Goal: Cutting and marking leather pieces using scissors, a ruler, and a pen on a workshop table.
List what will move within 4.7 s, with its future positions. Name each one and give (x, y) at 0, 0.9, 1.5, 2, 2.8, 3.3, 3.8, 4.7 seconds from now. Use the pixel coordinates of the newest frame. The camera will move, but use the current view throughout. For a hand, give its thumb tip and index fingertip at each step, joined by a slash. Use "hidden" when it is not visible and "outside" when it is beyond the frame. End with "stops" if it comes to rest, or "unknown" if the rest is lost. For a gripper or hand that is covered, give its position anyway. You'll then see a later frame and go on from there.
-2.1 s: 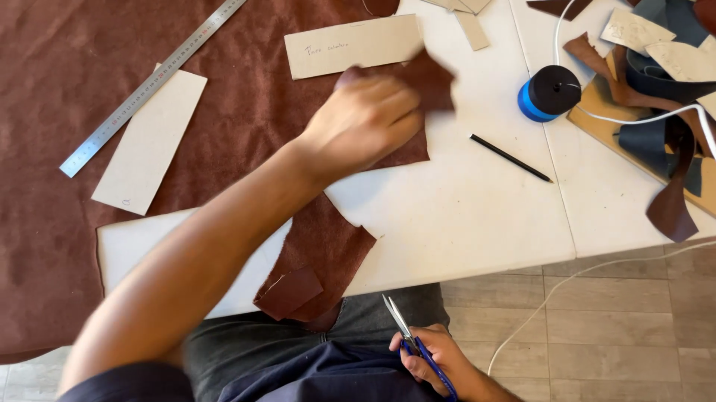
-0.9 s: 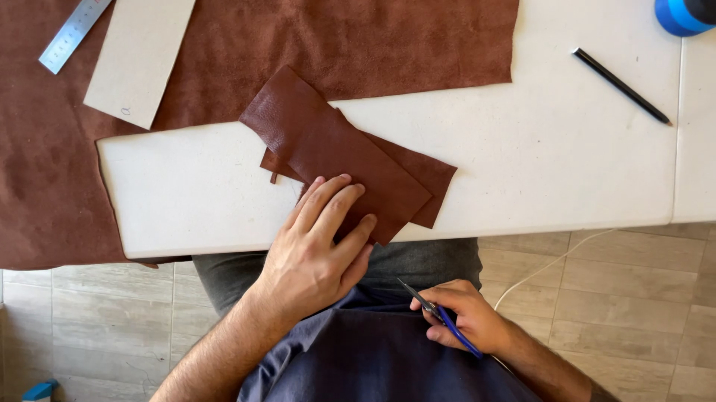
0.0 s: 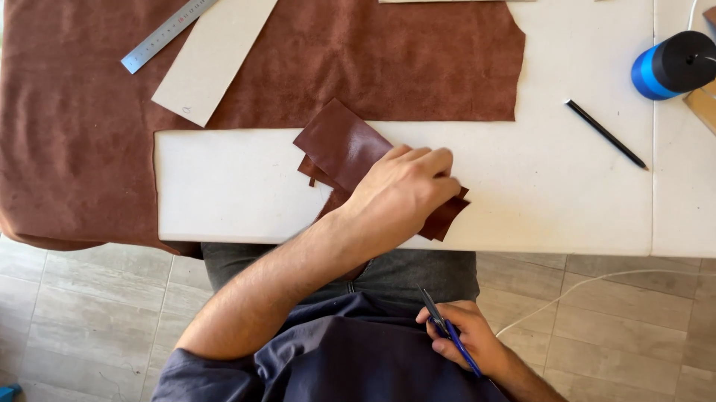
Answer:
blue-handled scissors: (444, 326) (397, 287) (395, 263) (432, 276) (434, 283) (479, 248) (500, 222) (530, 124)
rectangular brown leather pieces: (360, 159) (398, 155) (392, 60) (304, 128) (299, 113) (280, 97) (278, 151) (295, 159)
irregular brown leather scrap: (333, 204) (333, 204) (345, 240) (368, 226) (377, 218) (393, 216) (404, 200) (440, 165)
left hand: (434, 190)/(433, 197) (438, 147)/(434, 136) outside (292, 150)/(279, 121) (264, 114)/(249, 83) (252, 95)/(249, 61) (341, 236)/(347, 219) (278, 170)/(272, 111)
right hand: (431, 342)/(418, 324) (375, 282)/(389, 253) (363, 265)/(381, 252) (397, 277)/(412, 261) (400, 280)/(418, 264) (437, 254)/(457, 233) (460, 227)/(480, 210) (513, 123)/(536, 111)

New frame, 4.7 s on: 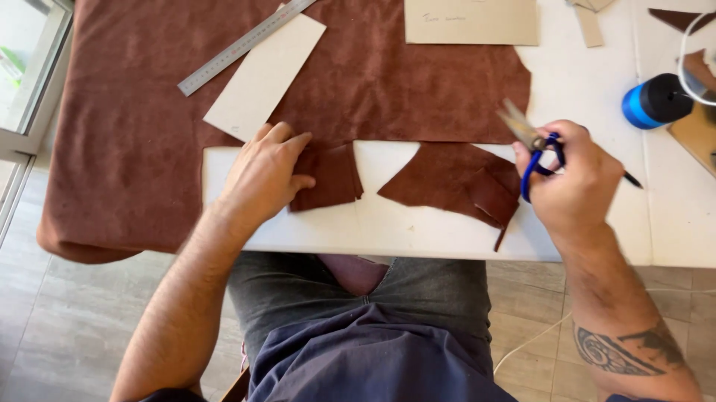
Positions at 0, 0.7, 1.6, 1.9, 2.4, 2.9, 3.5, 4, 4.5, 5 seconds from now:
blue-handled scissors: (538, 145) (595, 111) (649, 82) (635, 96) (610, 110) (612, 100) (653, 91) (681, 101) (598, 84) (497, 67)
rectangular brown leather pieces: (327, 175) outside outside stops
irregular brown leather scrap: (456, 183) (456, 183) (456, 183) (456, 183) (456, 183) (456, 183) (460, 197) (464, 151) (448, 152) (439, 157)
long cardboard template with handwriting: (471, 21) (471, 21) outside (252, 88) (260, 98) outside (213, 4) stops
long cardboard template with small mark: (265, 74) (265, 74) (265, 74) (265, 74) (270, 109) outside outside stops
left hand: (310, 185)/(309, 132) outside (418, 30)/outside (279, 113)/(239, 47) (271, 133)/(253, 53) outside (469, 158)/(474, 157) (455, 196)/(449, 188) (406, 173)/(416, 171) (390, 174)/(400, 168)
right hand: (523, 144)/(544, 134) (524, 126)/(569, 109) (559, 123)/(596, 104) (555, 117)/(594, 102) (549, 117)/(585, 103) (557, 111)/(590, 101) (583, 99)/(619, 92) (602, 103)/(632, 99) (548, 107)/(581, 85) (489, 99)/(494, 56)

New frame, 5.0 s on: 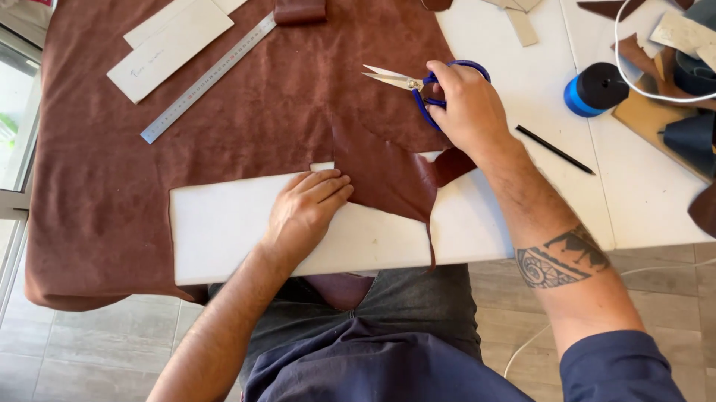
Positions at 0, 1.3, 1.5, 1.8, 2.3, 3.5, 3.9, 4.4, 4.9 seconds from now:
blue-handled scissors: (418, 84) (459, 58) (471, 45) (514, 24) (406, 99) (410, 104) stops
irregular brown leather scrap: (384, 172) (320, 89) (323, 94) outside outside outside stops
square cardboard template: outside outside outside outside outside outside outside (493, 43) (499, 61)
bunch of narrow cardboard templates: (519, 17) (519, 17) (519, 17) (519, 17) (519, 17) outside outside (528, 27) (507, 53)
left hand: (342, 193)/(351, 187) (306, 68)/(301, 46) (293, 45)/(310, 29) outside outside outside (479, 0)/outside (478, 49)/(508, 47) (501, 54)/(501, 55)
right hand: (435, 108)/(431, 68) (464, 85)/(478, 45) (475, 73)/(491, 36) (506, 54)/(530, 17) (426, 116)/(414, 77) (490, 66)/(485, 63) (486, 60)/(483, 60) (479, 61)/(478, 56) (573, 44)/(576, 32)

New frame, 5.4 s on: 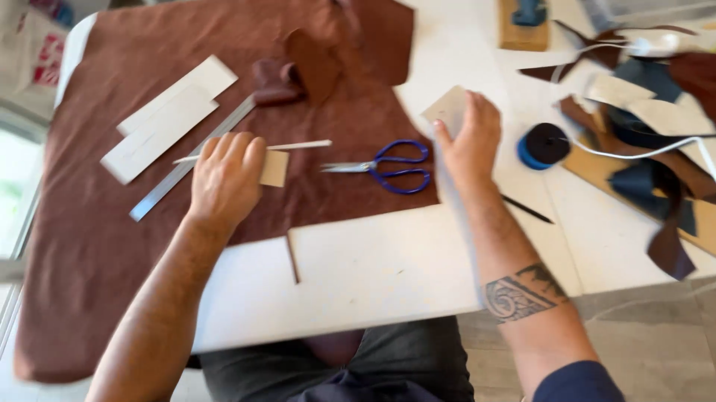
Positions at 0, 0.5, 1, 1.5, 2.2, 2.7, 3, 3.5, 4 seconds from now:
square cardboard template: (447, 109) (463, 113) (476, 106) (452, 99) (258, 236) (262, 252) stops
bunch of narrow cardboard templates: (266, 162) (88, 254) (106, 244) (100, 249) (122, 255) (138, 259) stops
large brown leather hide: (252, 128) (252, 128) (252, 128) (252, 128) (252, 128) (252, 128) (247, 155) (259, 165) (239, 167)
left hand: (256, 153)/(260, 151) (92, 271)/(78, 247) (104, 258)/(92, 253) (103, 262)/(89, 251) (136, 256)/(107, 243) (177, 280)/(127, 231) unknown
right hand: (438, 121)/(466, 92) (438, 134)/(470, 90) (460, 129)/(490, 101) (450, 107)/(461, 99) (276, 228)/(281, 212) (287, 220)/(287, 205) (293, 226)/(288, 176) (307, 221)/(300, 176) (306, 221)/(300, 171)

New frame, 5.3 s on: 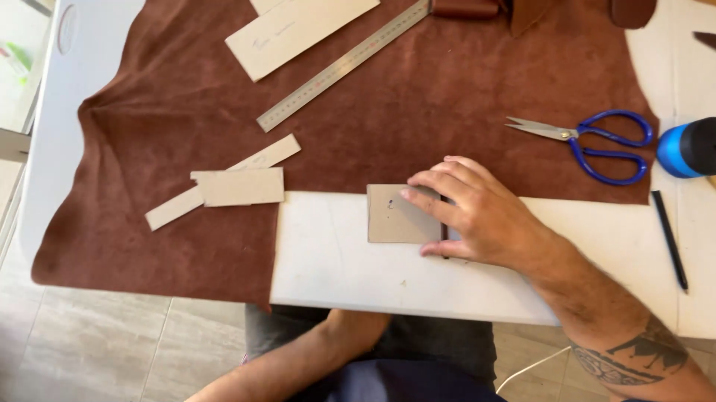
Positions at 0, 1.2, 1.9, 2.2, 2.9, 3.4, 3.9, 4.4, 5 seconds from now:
square cardboard template: (405, 213) (329, 148) (308, 165) stops
bunch of narrow cardboard templates: (232, 185) (248, 206) (204, 148) stops
left hand: outside (263, 211)/(236, 208) (266, 180)/(252, 149) (282, 196)/(271, 166) (277, 195)/(280, 181) (268, 191)/(275, 181) (266, 189)/(281, 185) stops
right hand: (419, 255)/(404, 194) (336, 192)/(329, 118) (311, 205)/(309, 133) (333, 202)/(315, 134) (340, 197)/(324, 142) (349, 194)/(326, 141) (355, 193)/(332, 141) (357, 184)/(332, 138) (357, 186)/(333, 139)

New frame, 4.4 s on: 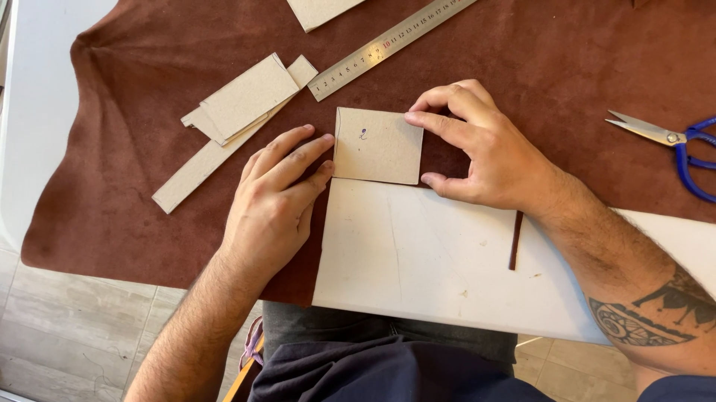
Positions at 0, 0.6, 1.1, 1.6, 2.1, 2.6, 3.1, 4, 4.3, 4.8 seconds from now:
black pencil: hidden hidden hidden hidden hidden hidden outside (556, 158) (493, 62) (488, 55)
left hand: (319, 173)/(335, 167) (319, 172)/(334, 167) (319, 174)/(336, 164) (319, 173)/(335, 166) (318, 174)/(336, 162) (321, 178)/(349, 176) (335, 180)/(355, 179) (389, 171)/(365, 164) (392, 176)/(370, 165) (404, 187)/(366, 165)
right hand: (421, 173)/(406, 117) (419, 174)/(405, 117) (419, 173)/(406, 117) (420, 173)/(406, 116) (418, 175)/(407, 117) (427, 157)/(419, 120) (553, 284)/(549, 272) (505, 179)/(504, 179) (456, 87)/(456, 98) (457, 74)/(458, 83)

